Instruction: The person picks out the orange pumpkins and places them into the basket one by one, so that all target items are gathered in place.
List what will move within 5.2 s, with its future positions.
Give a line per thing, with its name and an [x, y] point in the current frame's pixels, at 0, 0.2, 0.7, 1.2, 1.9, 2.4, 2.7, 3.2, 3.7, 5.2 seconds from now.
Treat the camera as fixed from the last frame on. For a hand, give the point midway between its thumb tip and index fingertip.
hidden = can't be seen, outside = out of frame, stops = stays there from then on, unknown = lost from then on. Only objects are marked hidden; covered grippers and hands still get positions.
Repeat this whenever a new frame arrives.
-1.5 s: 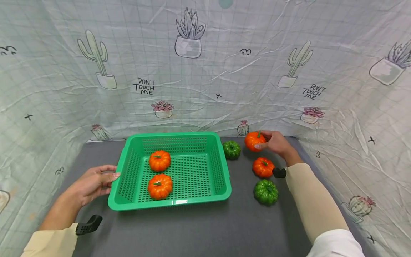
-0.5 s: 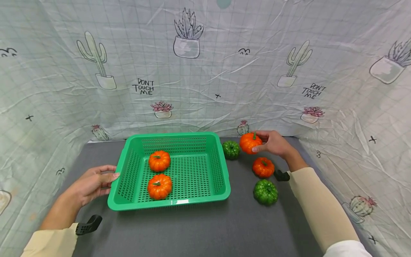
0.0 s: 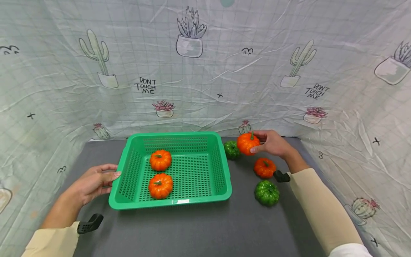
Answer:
small orange pumpkin: [248, 144] [246, 144] [242, 145] [234, 145] [228, 145] [224, 145] [221, 145] [215, 144] [208, 143] [194, 143]
right hand: [248, 141] [246, 142] [241, 142] [233, 142] [227, 142] [222, 142] [219, 143] [214, 141] [206, 141] [192, 141]

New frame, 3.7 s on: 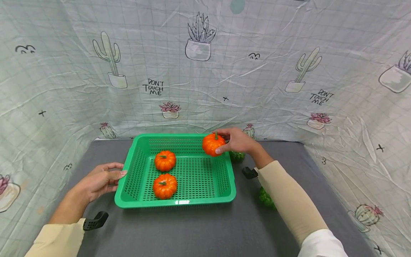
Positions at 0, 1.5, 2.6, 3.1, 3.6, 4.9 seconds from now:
small orange pumpkin: [213, 145] [199, 144] [195, 150] [194, 151] [194, 152] [194, 157]
right hand: [212, 143] [197, 142] [194, 146] [192, 148] [193, 150] [192, 153]

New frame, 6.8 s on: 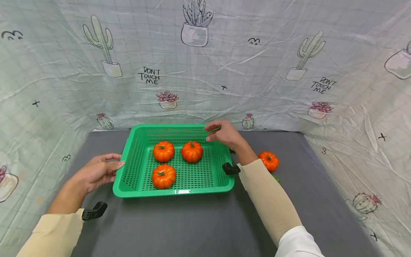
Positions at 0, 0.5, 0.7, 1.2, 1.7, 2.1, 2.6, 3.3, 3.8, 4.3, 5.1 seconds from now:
small orange pumpkin: [268, 161] [268, 161] [268, 161] [268, 161] [268, 161] [268, 161] [267, 162] [266, 160] [264, 158] [261, 156] [253, 153]
right hand: [205, 135] [220, 135] [227, 135] [242, 140] [259, 146] [268, 153] [267, 159] [265, 158] [263, 156] [260, 155] [255, 154]

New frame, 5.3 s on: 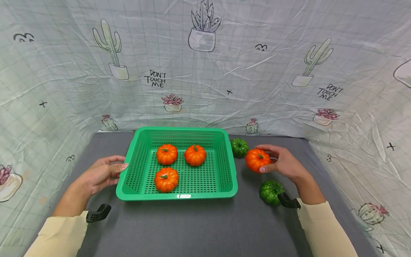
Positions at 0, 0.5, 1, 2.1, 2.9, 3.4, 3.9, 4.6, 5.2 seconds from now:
small orange pumpkin: [258, 160] [253, 160] [248, 160] [237, 162] [227, 163] [219, 164] [212, 164] [207, 167] [204, 170]
right hand: [257, 159] [252, 159] [248, 159] [235, 161] [225, 163] [217, 164] [210, 164] [205, 166] [201, 169]

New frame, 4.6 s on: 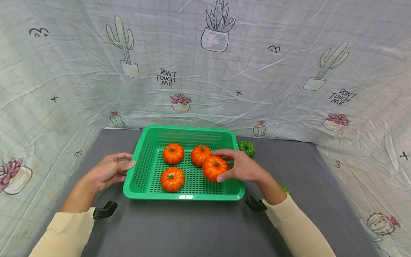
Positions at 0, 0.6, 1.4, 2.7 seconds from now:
small orange pumpkin: [215, 168] [212, 171] [208, 173] [205, 176]
right hand: [213, 167] [208, 170] [204, 173] [201, 177]

